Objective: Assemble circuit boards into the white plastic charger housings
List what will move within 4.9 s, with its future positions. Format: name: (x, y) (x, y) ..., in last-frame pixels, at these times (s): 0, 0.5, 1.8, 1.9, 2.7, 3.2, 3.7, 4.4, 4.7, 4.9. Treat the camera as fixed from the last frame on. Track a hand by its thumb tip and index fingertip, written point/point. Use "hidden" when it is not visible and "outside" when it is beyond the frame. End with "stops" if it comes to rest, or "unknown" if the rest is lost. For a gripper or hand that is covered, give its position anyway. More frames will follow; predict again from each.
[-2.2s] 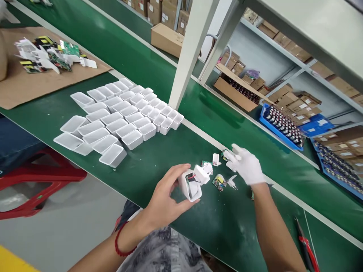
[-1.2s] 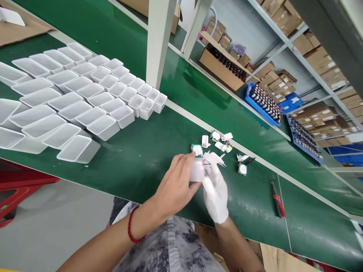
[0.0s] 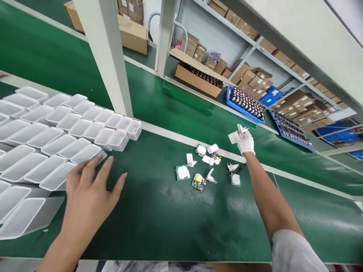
white charger housing with circuit board: (235, 137) (247, 148) stops
white plastic charger housing: (89, 155) (102, 156) (154, 205) (156, 205) (160, 203) (172, 198) (175, 198) (177, 202) (172, 189) (169, 191)
green circuit board with white plug cap: (183, 173) (183, 173) (181, 191) (180, 192) (178, 193) (180, 201) (179, 201) (179, 204) (168, 189) (166, 190)
left hand: (125, 175)/(119, 156) (109, 163)/(109, 159) (163, 214)/(155, 189) (164, 213)/(158, 190) (165, 211)/(165, 186) (174, 204)/(173, 185) (176, 204)/(177, 186) (173, 202)/(180, 188) (179, 200)/(167, 178) (176, 204)/(165, 175)
right hand: (230, 134)/(226, 129) (207, 157)/(206, 150) (178, 212)/(175, 177) (179, 211)/(174, 177) (179, 207)/(180, 179) (178, 215)/(186, 195) (178, 210)/(189, 202) (177, 209)/(179, 197) (179, 200)/(182, 175) (169, 199)/(159, 187)

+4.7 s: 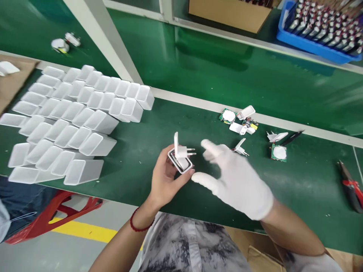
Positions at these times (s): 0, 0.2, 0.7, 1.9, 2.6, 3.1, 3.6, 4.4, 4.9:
white plastic charger housing: (180, 161) (177, 162) (174, 165) (180, 161) (184, 161) (190, 152) (212, 146) (178, 159) (181, 151)
green circuit board with white plug cap: (181, 160) (178, 161) (173, 163) (180, 160) (185, 159) (203, 137) (192, 146) (178, 156) hidden
left hand: (194, 172)/(180, 149) (189, 176)/(176, 145) (172, 163)/(178, 148) (172, 156)/(176, 146) (179, 157)/(178, 146) (178, 162)/(178, 143) (178, 165)/(184, 158) (176, 169)/(172, 146) (172, 138)/(179, 138)
right hand: (192, 173)/(196, 145) (179, 171)/(172, 158) (174, 167)/(187, 180) (186, 156)/(173, 143) (186, 161)/(176, 162) (196, 155)/(198, 127) (221, 134)/(206, 122) (180, 166)/(174, 142) (294, 129)/(288, 141)

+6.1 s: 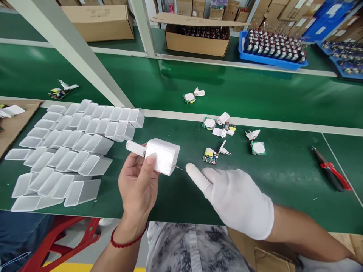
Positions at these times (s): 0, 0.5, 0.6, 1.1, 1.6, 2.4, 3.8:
white plastic charger housing: (162, 156) (171, 154) (169, 154) (182, 152) (190, 151) (217, 164) (281, 83)
black tweezers: (181, 168) (185, 166) (188, 159) (188, 166) (189, 165) (232, 153) (298, 109)
left hand: (151, 153)/(147, 144) (157, 154)/(151, 145) (156, 154)/(149, 144) (160, 155)/(150, 148) (164, 154)/(157, 145) (200, 170)/(188, 146) (213, 124)/(209, 112)
right hand: (213, 182)/(190, 169) (208, 176)/(192, 161) (211, 173)/(196, 157) (208, 178)/(195, 161) (213, 178)/(200, 165) (218, 170)/(213, 147) (277, 112)/(279, 110)

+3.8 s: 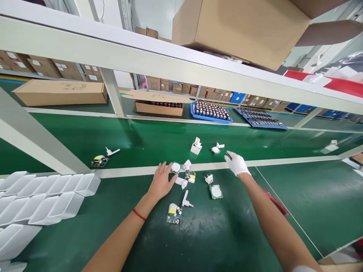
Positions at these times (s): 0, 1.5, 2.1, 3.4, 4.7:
black tweezers: (229, 156) hidden (236, 183) stops
white plastic charger housing: (89, 184) (98, 190) (111, 254) (123, 256) (128, 253)
green circuit board with white plug cap: (216, 150) hidden (129, 253) (122, 250) (126, 247)
left hand: (175, 175)/(172, 164) (97, 198)/(103, 196) outside/(107, 232) (127, 261)/(124, 235) (131, 259)/(129, 233)

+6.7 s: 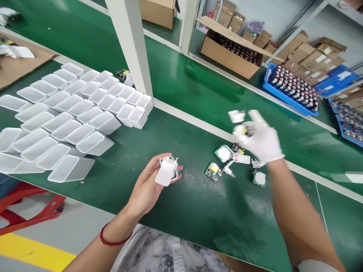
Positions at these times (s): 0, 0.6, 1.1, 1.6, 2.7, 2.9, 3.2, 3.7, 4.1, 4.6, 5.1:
white plastic charger housing: (169, 171) (136, 175) (154, 177) (166, 174) (159, 173) (152, 183) (122, 190) (128, 191) (134, 192) (147, 183) (257, 123)
green circuit board with white plug cap: (169, 166) (156, 166) (166, 173) (165, 172) (164, 170) (165, 179) (165, 174) hidden hidden hidden hidden
left hand: (167, 163)/(171, 156) (149, 173)/(156, 154) (159, 173)/(165, 161) (160, 175)/(164, 161) (158, 169)/(160, 159) (156, 179)/(161, 170) (137, 185)/(149, 175) (134, 190)/(144, 182) (138, 189)/(143, 182) (139, 187)/(144, 182) (140, 186)/(143, 183)

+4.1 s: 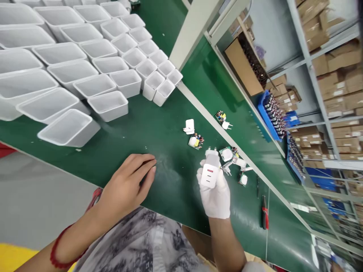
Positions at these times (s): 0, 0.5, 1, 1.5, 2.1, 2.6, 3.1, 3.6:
white plastic charger housing: (209, 175) (219, 168) (275, 136) (273, 142) (304, 161) stops
white plastic charger housing: (164, 92) (164, 92) (164, 92) (164, 92) (163, 90) (171, 129) hidden hidden
green circuit board with white plug cap: (221, 116) (221, 116) (221, 116) (221, 116) (272, 143) (262, 162) (217, 180) (206, 183)
left hand: (154, 170)/(161, 165) (155, 169)/(161, 165) (157, 169)/(162, 166) (160, 159)/(162, 152) (166, 107)/(169, 95) (177, 132)/(176, 133) (209, 192)/(217, 165) (205, 192)/(216, 169)
right hand: (218, 169)/(210, 161) (218, 166)/(208, 160) (269, 135)/(272, 135) (258, 138)/(265, 139) (244, 138)/(245, 139) (261, 148)/(234, 144) (225, 158)/(202, 159) (221, 198)/(202, 162)

